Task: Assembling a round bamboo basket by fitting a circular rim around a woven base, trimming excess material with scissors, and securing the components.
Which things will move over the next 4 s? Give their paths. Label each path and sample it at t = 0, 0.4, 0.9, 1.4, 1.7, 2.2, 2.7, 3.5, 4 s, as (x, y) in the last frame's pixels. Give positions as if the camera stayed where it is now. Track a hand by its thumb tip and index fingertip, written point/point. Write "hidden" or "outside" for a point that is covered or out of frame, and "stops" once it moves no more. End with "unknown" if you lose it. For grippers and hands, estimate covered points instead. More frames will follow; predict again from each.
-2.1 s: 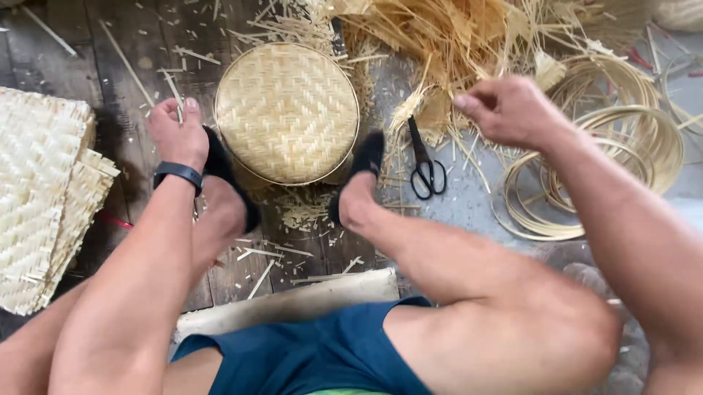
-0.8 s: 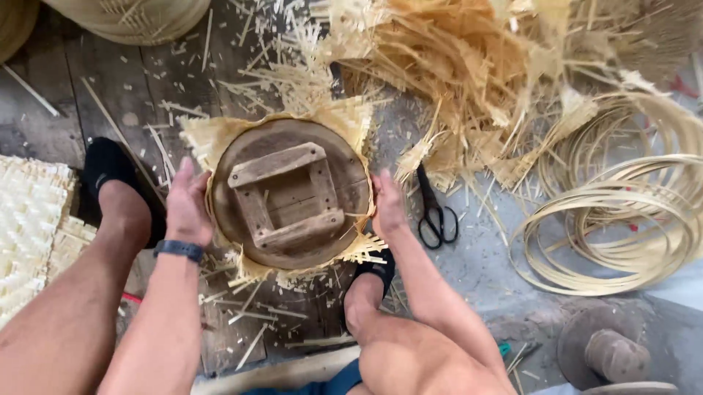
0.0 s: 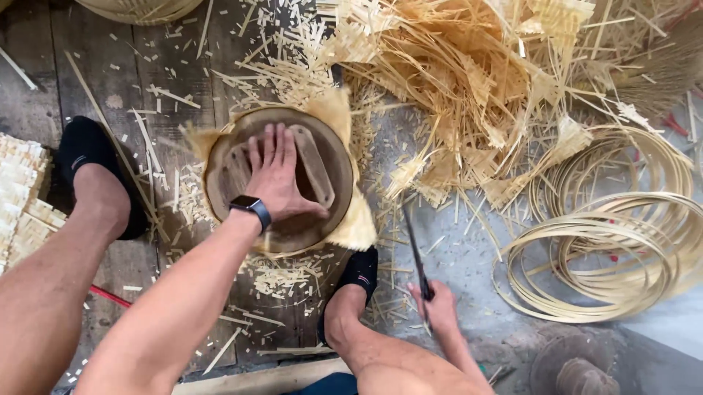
round woven bamboo basket: (280, 180) (286, 190) (297, 189) (309, 191) (312, 191) (299, 191) (305, 193) (307, 195) (316, 198)
round wooden mold: (280, 179) (278, 180) (282, 179) (286, 185) (290, 187) (278, 187) (285, 189) (287, 191) (293, 195)
black scissors: (421, 269) (374, 197) (363, 159) (370, 164) (377, 159) (378, 168) (376, 169) (383, 165) (384, 163)
left hand: (324, 204)/(282, 129) (338, 199)/(293, 144) (336, 206)/(295, 150) (328, 225)/(310, 159) (319, 234)/(319, 169) (344, 184)/(282, 162) (343, 212)/(299, 167) (313, 253)/(313, 191) (312, 247)/(306, 191)
right hand: (404, 295)/(419, 296) (372, 214)/(393, 217) (375, 188)/(398, 178) (388, 183)/(400, 173) (384, 178)/(406, 163) (383, 191)/(409, 177) (395, 177)/(406, 178) (400, 178)/(407, 174) (401, 174)/(409, 172)

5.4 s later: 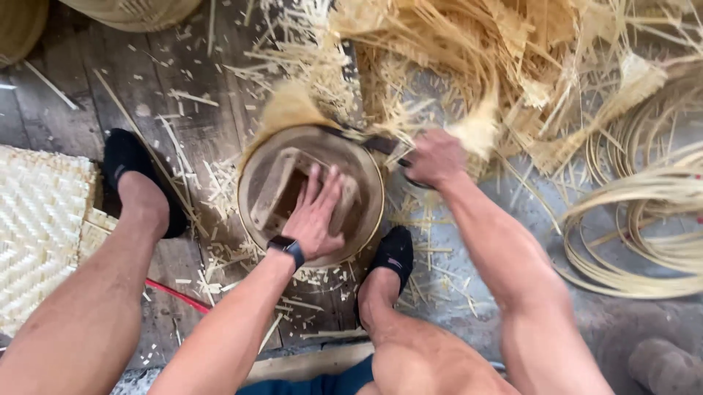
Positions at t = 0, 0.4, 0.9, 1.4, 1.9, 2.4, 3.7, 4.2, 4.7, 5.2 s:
round woven bamboo basket: (311, 194) (310, 192) (310, 194) (311, 196) (312, 200) (309, 199) (316, 197) (316, 191) (312, 198) (318, 180)
round wooden mold: (311, 194) (310, 191) (311, 193) (311, 195) (312, 198) (309, 198) (317, 197) (317, 197) (317, 197) (317, 180)
black scissors: (379, 144) (372, 139) (373, 145) (357, 138) (354, 135) (406, 155) (448, 164) stops
left hand: (343, 234)/(338, 170) (361, 185)/(305, 168) (363, 208)/(315, 170) (352, 229)/(323, 175) (342, 249)/(331, 185) (319, 257)/(334, 197) (372, 151)/(358, 142) (292, 128)/(283, 129) (263, 157)/(253, 156) (259, 213)/(256, 213)
right hand: (414, 158)/(422, 145) (401, 159)/(414, 136) (396, 159)/(411, 143) (394, 159)/(409, 145) (399, 166)/(413, 137) (411, 161)/(421, 146) (384, 195)/(386, 195) (383, 208)/(389, 203) (378, 213)/(383, 206) (382, 203)/(387, 193)

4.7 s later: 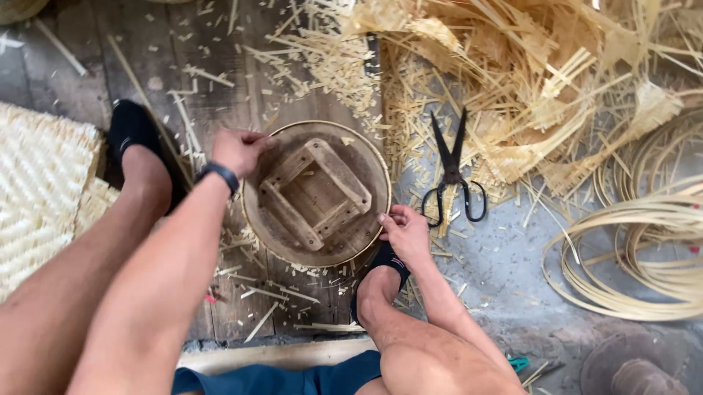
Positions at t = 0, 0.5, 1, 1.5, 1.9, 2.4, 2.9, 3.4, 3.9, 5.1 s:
round woven bamboo basket: (315, 194) (323, 177) (328, 170) (317, 141) (268, 104) (289, 149) (307, 136) hidden hidden hidden
round wooden mold: (315, 194) (322, 178) (328, 170) (328, 186) (391, 238) (354, 207) (321, 179) stops
left hand: (270, 147)/(259, 145) (259, 204)/(256, 204) (302, 234)/(295, 233) (294, 220)/(270, 179) (169, 117)/(173, 108) (211, 74)/(211, 108) (322, 229)/(342, 202) unknown
right hand: (381, 217)/(386, 210) (386, 207)/(392, 197) (387, 213)/(391, 214) (376, 154)/(335, 140) (388, 180)/(358, 165) (396, 212)/(363, 211) (381, 234)/(373, 236) (388, 233)/(381, 235) (387, 233)/(381, 237) (385, 244)/(382, 248)

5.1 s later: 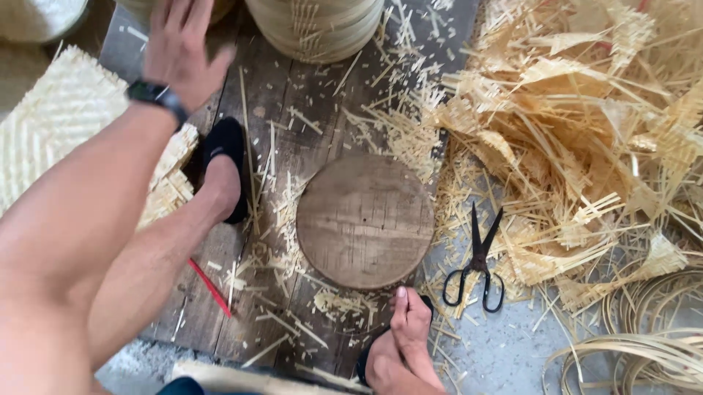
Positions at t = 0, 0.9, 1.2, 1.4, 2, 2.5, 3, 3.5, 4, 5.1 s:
square woven bamboo mat: (60, 126) (71, 128) (70, 129) (66, 128) (380, 224) (375, 207) (414, 207) (371, 207) (344, 194) (383, 209)
left hand: (233, 58)/(209, 8) (158, 158)/(117, 149) (153, 161)/(130, 160) (123, 149)/(109, 152) (354, 306)/(373, 280) (309, 198)/(299, 194) (354, 247)/(350, 247) (307, 202)/(294, 196) (293, 202)/(280, 187) (365, 149)/(385, 157)
right hand: (402, 289)/(396, 293) (401, 277)/(398, 286) (401, 280)/(399, 288) (399, 280)/(398, 285) (477, 248)/(440, 239) (427, 243)/(448, 234) (363, 256)/(373, 223) (362, 258)/(371, 222) (570, 385)/outside (497, 315)/(515, 284)

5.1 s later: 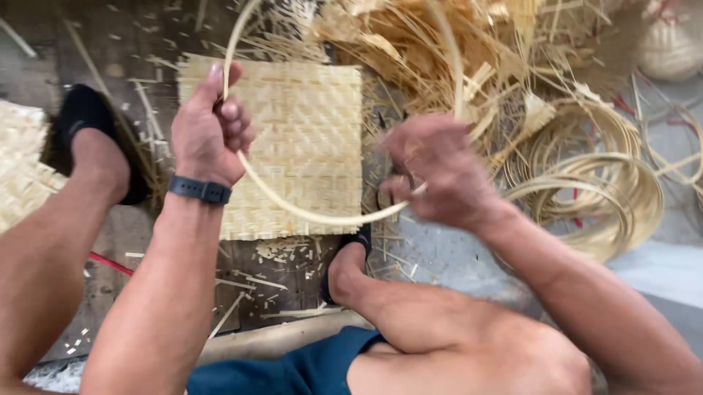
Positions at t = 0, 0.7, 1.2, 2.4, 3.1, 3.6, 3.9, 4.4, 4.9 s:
bamboo rim hoop: (343, 99) (267, 94) (273, 132) (279, 151) (279, 152) (283, 153) (282, 155) (283, 158) (278, 165)
left hand: (207, 68)/(235, 73) (155, 90)/(166, 108) (194, 142)/(187, 131) (208, 171)/(198, 160) (240, 110)/(222, 90) (278, 74)/(278, 74) (287, 72)/(276, 89) (284, 77)/(276, 91) (234, 84)/(224, 117)
right hand: (386, 174)/(388, 139) (384, 81)/(366, 64) (351, 136)/(353, 122) (350, 143)/(356, 138) (283, 185)/(299, 142) (254, 185)/(257, 157) (294, 77)/(298, 81) (336, 101)/(333, 128) (338, 103)/(334, 132)

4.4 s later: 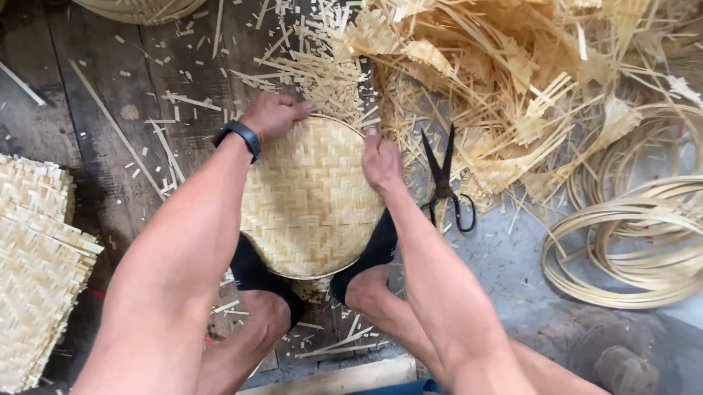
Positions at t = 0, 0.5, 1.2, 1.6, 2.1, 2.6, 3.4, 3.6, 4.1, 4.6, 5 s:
round wooden mold: hidden hidden hidden hidden (305, 198) (293, 208) (298, 202) (298, 204) (303, 207) stops
black scissors: (443, 188) (443, 188) (443, 188) (443, 188) (443, 188) (428, 191) (419, 200) (389, 179) (391, 168) (402, 178) (378, 166)
square woven bamboo mat: (312, 197) (312, 197) (312, 197) (296, 206) (302, 197) (294, 210) (299, 202) (299, 204) (303, 208) (304, 216) (300, 214)
bamboo rim hoop: (312, 196) (307, 206) (306, 180) (296, 204) (302, 199) (293, 208) (297, 202) (297, 203) (303, 207) stops
left hand: (312, 108)/(303, 120) (256, 121)/(246, 156) (168, 166)/(184, 179) (197, 188)/(216, 190) (177, 174)/(225, 175) (333, 170)/(253, 177) (358, 213)/(307, 167) (356, 215)/(308, 168) (352, 233)/(321, 174) (335, 257)/(334, 192) (360, 210)/(303, 180)
right hand: (372, 131)/(367, 157) (374, 134)/(368, 162) (538, 156)/(536, 185) (382, 189)/(366, 192) (406, 180)/(377, 184) (427, 222)/(442, 212) (419, 221)/(443, 213) (398, 198)/(420, 187) (409, 179)/(425, 179) (415, 190)/(427, 182) (397, 183)/(411, 172)

